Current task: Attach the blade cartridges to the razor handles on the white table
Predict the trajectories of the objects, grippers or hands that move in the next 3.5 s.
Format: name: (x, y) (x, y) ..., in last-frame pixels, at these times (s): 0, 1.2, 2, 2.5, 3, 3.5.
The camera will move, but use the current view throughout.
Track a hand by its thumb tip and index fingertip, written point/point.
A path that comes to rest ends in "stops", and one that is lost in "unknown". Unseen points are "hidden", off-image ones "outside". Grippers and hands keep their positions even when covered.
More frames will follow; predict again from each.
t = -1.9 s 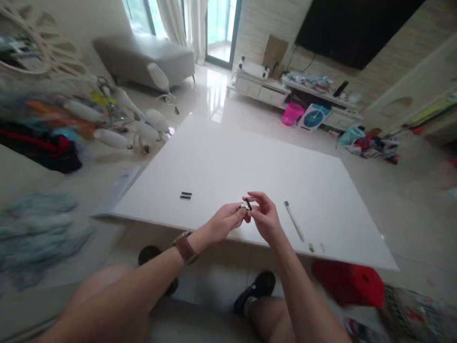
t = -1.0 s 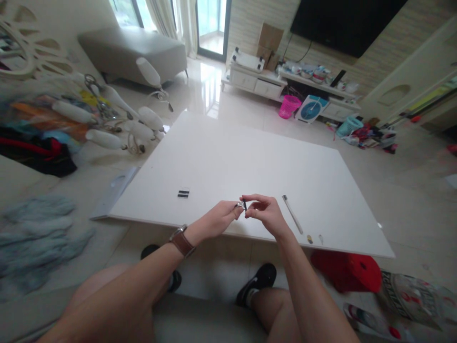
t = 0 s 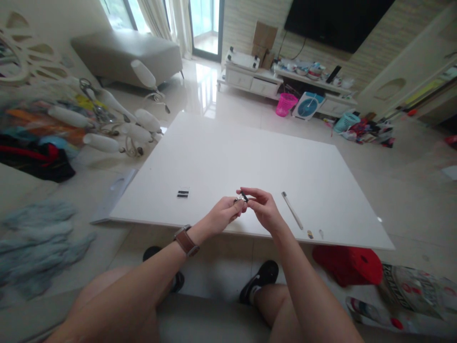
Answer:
black and silver razor handle: (239, 200) (235, 211) (242, 198) (238, 200) (241, 202) (238, 196)
black razor blade cartridge: (244, 197) (245, 193) (241, 187) (235, 193) (238, 170) (238, 170)
left hand: (248, 199)/(243, 214) (242, 199)/(242, 207) (231, 194)/(234, 192) (231, 190)/(234, 189) (227, 191)/(227, 189) (236, 206)/(237, 201)
right hand: (246, 203)/(242, 190) (238, 200)/(229, 196) (242, 189)/(237, 198) (236, 195)/(235, 205) (238, 195)/(233, 200) (235, 194)/(237, 193)

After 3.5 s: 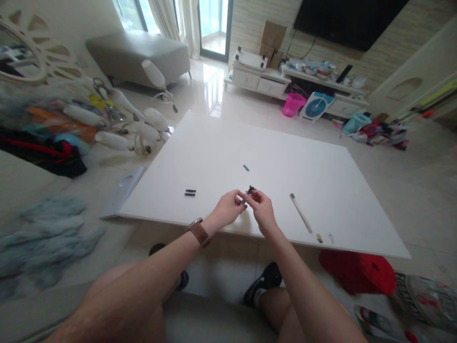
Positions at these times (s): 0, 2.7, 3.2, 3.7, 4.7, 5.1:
black and silver razor handle: (246, 196) (209, 196) stops
black razor blade cartridge: (246, 168) (246, 168) (246, 168) (245, 177) (246, 197) (248, 190)
left hand: (245, 206)/(245, 202) (253, 271)/(272, 215) (262, 310)/(304, 287) (269, 328)/(310, 310) (239, 198)/(239, 193) (251, 195)/(249, 194)
right hand: (244, 194)/(246, 194) (250, 180)/(245, 165) unknown

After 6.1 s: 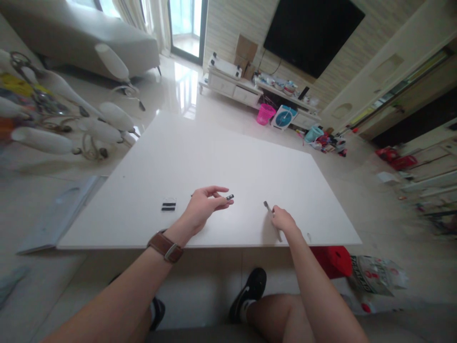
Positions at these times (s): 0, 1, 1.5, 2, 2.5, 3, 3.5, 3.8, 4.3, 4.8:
black razor blade cartridge: (230, 197) (260, 207) (256, 207) (251, 200) (248, 202) (247, 202) stops
beige toothbrush: (273, 219) (276, 210) (268, 211) (263, 210) (265, 207) (258, 208) (260, 207) (261, 205) (256, 211) (259, 207)
left hand: (230, 201)/(229, 192) (250, 211)/(247, 206) (248, 205)/(244, 202) (243, 197)/(240, 194) (242, 204)/(240, 199) stops
right hand: (276, 219)/(272, 215) (251, 209)/(251, 211) (249, 210)/(249, 213) (252, 208)/(244, 208) (254, 208)/(250, 214) (253, 209)/(252, 217) (254, 208)/(252, 216) (256, 207)/(256, 216) (253, 210)/(253, 218) (255, 209)/(251, 210)

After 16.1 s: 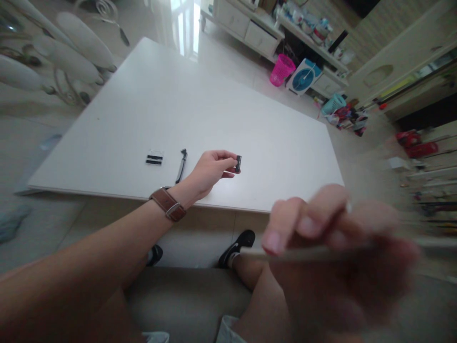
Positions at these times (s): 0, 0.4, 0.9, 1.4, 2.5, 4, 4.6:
black razor blade cartridge: (238, 164) (229, 158) (226, 153) (227, 155) (228, 158) stops
beige toothbrush: (336, 252) (255, 161) (241, 167) (242, 163) (243, 163) (240, 164) (249, 165)
left hand: (239, 163)/(239, 161) (232, 157)/(230, 156) (228, 154)/(227, 153) (227, 154)/(227, 152) (229, 157)/(230, 155) stops
right hand: (362, 226)/(288, 227) (255, 159)/(247, 170) (242, 166)/(240, 177) (242, 162)/(242, 175) (242, 162)/(243, 175) (240, 162)/(241, 176) (238, 167)/(236, 158)

